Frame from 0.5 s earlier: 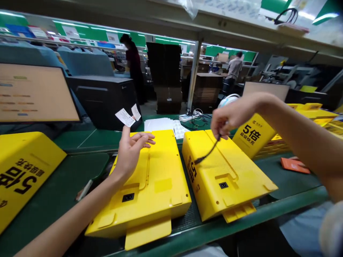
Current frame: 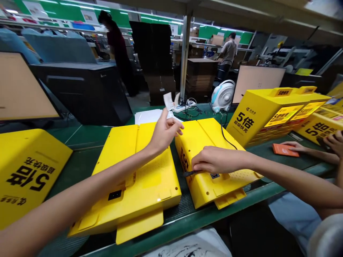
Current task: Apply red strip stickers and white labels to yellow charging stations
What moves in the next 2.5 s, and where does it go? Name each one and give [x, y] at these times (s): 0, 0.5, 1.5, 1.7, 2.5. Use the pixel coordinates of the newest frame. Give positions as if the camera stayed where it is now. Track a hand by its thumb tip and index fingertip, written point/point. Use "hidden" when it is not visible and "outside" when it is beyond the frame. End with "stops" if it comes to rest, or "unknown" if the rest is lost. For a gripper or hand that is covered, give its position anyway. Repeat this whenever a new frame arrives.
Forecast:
black power cable: [206, 164] [218, 155] [235, 142] [232, 140] [232, 140]
white printed label: [177, 99] [199, 117] [208, 122] [211, 123] [209, 131]
white printed label: [168, 101] [191, 114] [199, 117] [200, 118] [193, 104]
left hand: [183, 123]/[177, 110] [196, 132]/[191, 131] [203, 129]/[204, 127] [205, 128]/[206, 128] [208, 126]/[198, 123]

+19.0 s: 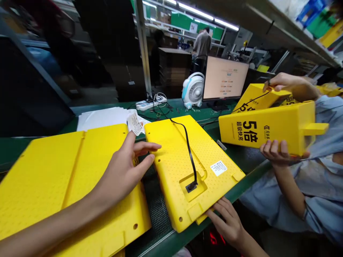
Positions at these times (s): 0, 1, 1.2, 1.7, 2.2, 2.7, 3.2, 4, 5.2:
yellow charging station: [190, 168] [172, 132] stops
yellow charging station: [75, 193] [75, 193] [75, 193] [75, 193] [75, 193] [78, 210] [77, 212] [80, 209] [87, 207]
white printed label: [135, 124] hidden hidden hidden hidden outside outside outside outside

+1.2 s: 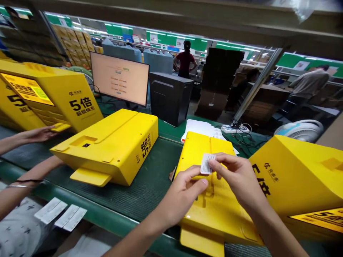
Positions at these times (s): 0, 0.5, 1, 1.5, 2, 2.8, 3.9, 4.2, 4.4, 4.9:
yellow charging station: [212, 193] [212, 193] [212, 193] [209, 174] stops
white printed label: [207, 164] [214, 169] [220, 173] [236, 200] [235, 200] stops
left hand: [209, 177]/[215, 167] [202, 162]/[205, 164] [206, 174]/[206, 158] [189, 184]/[189, 161] stops
right hand: [210, 161]/[208, 162] [205, 169]/[205, 165] [225, 176]/[228, 176] [236, 196]/[244, 202] [234, 199]/[241, 202] [234, 200]/[240, 200] [233, 200]/[240, 201] [233, 202]/[240, 202] [233, 203]/[238, 201] [232, 200]/[244, 206]

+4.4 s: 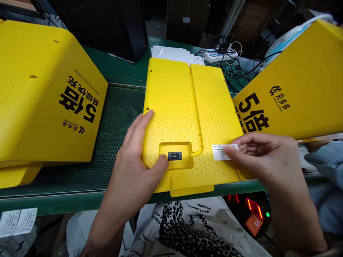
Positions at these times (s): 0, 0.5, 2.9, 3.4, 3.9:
yellow charging station: [188, 128] [189, 127] [201, 152] stops
white printed label: [225, 152] [223, 151] hidden [214, 156] [214, 156]
right hand: [223, 154]/[229, 149] [221, 150]/[235, 153] outside unknown

